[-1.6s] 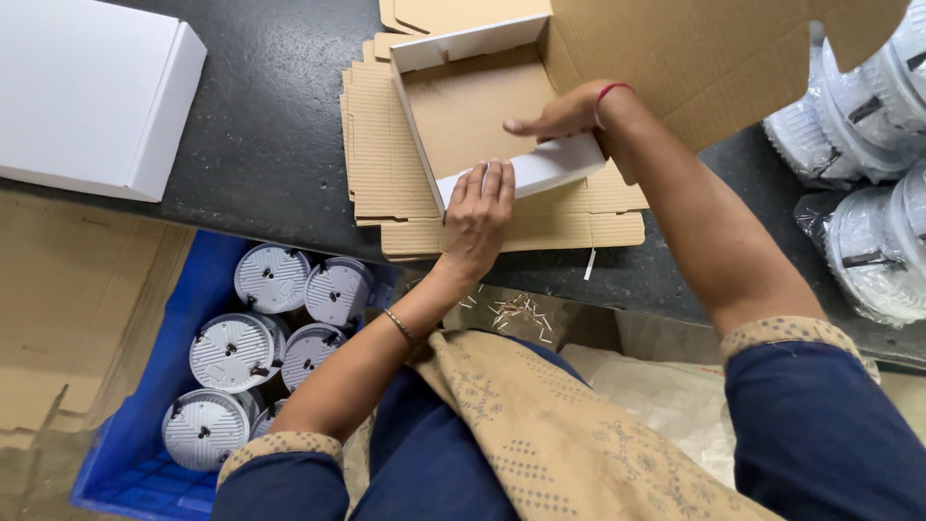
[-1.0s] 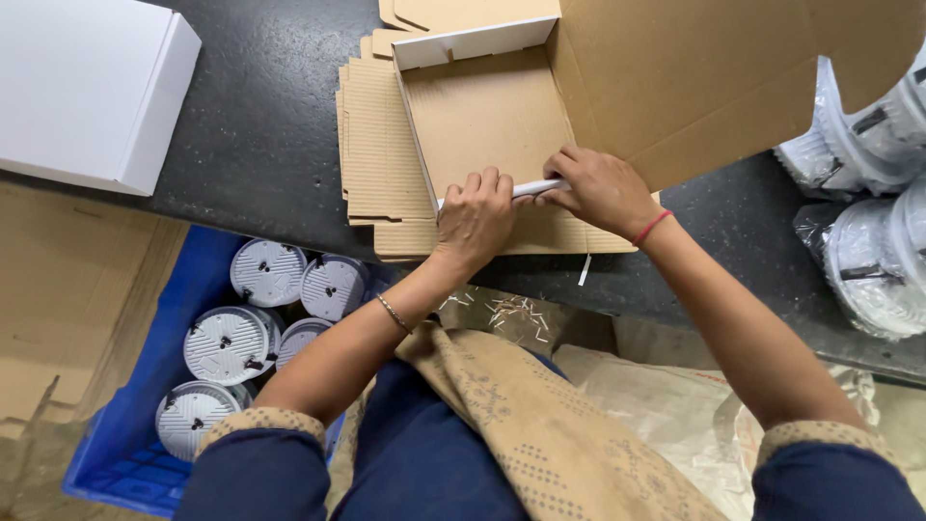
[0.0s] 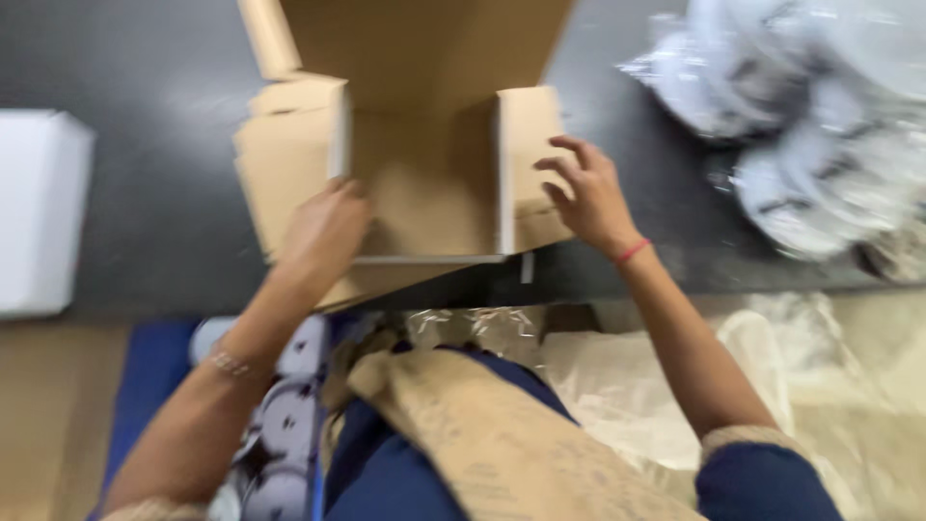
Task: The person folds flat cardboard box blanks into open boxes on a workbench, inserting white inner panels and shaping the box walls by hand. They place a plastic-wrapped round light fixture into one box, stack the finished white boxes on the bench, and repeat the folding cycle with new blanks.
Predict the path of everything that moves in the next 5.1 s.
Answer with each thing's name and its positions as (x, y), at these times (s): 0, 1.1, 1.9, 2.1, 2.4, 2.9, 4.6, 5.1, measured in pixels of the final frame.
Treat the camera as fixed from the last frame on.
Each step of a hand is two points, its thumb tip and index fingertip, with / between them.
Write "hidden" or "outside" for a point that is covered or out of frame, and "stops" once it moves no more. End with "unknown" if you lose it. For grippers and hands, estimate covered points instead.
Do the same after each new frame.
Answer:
white cardboard box with hinged lid: (424, 159) (440, 168) (428, 136) (423, 137) (415, 147) (435, 181) (411, 47) (402, 24)
left hand: (356, 220)/(355, 228) (356, 215)/(333, 183) unknown
right hand: (553, 184)/(545, 163) (794, 140)/(787, 134) (545, 1)/outside outside (543, 100)/(541, 49) (529, 278)/(515, 197) outside (539, 7)/outside

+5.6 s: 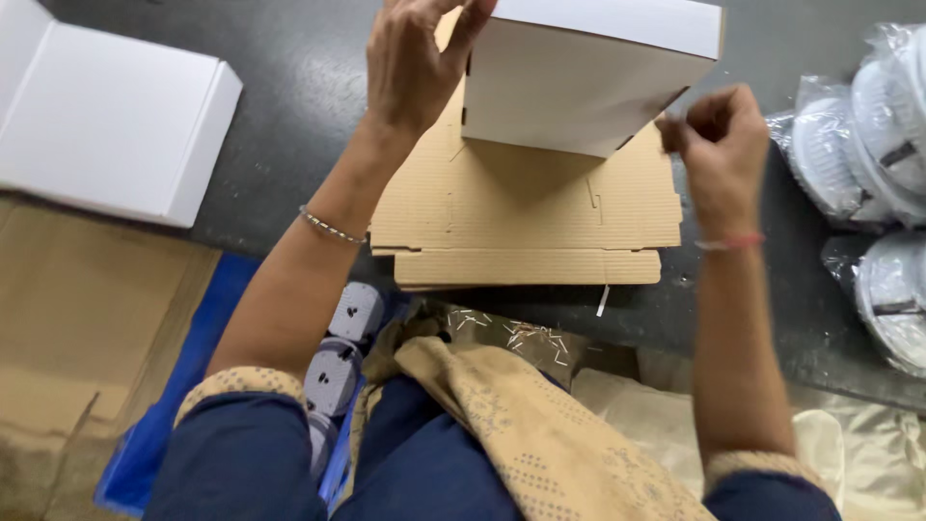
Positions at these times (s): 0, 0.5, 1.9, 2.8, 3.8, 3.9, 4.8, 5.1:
white cardboard box with hinged lid: (582, 72) (542, 193) (120, 103) (130, 114) stops
cardboard box blank: (528, 185) (528, 185) (528, 185) (513, 154) (522, 180) (523, 178) (524, 165) (519, 167)
left hand: (490, 5)/outside (428, 231)/(436, 238) (198, 166)/(53, 174) (238, 212)/(169, 199) (385, 226)/(355, 204) (380, 226)/(353, 204) (416, 216)/(420, 203) (545, 255)/(504, 205)
right hand: (660, 137)/(679, 121) (632, 205)/(611, 192) (230, 58)/(242, 16) (454, 43)/(457, 44) (528, 351)/(505, 304) (554, 339)/(529, 310) (644, 219)/(640, 198) (529, 231)/(565, 191)

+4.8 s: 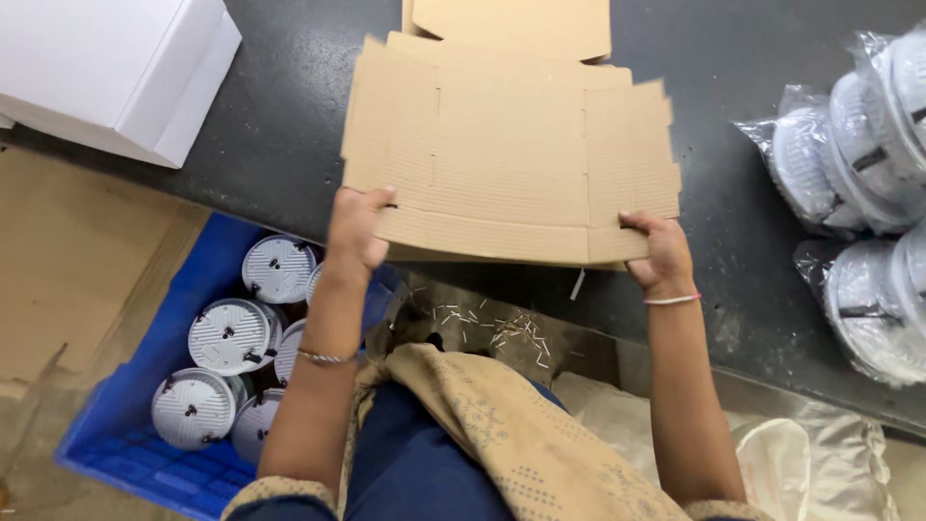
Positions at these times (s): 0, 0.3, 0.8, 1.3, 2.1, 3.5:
cardboard box blank: (509, 145) (501, 139) (513, 136) (498, 128) (489, 145) (502, 130)
left hand: (400, 188)/(406, 177) (525, 237)/(488, 184) (445, 75)/(425, 92) (464, 125)/(468, 93) (376, 51)/(396, 55) (338, 56)/(369, 57)
right hand: (624, 209)/(622, 190) (511, 212)/(549, 177) (601, 96)/(583, 111) (550, 145)/(567, 114) (663, 117)/(617, 128) (531, 238)/(516, 229)

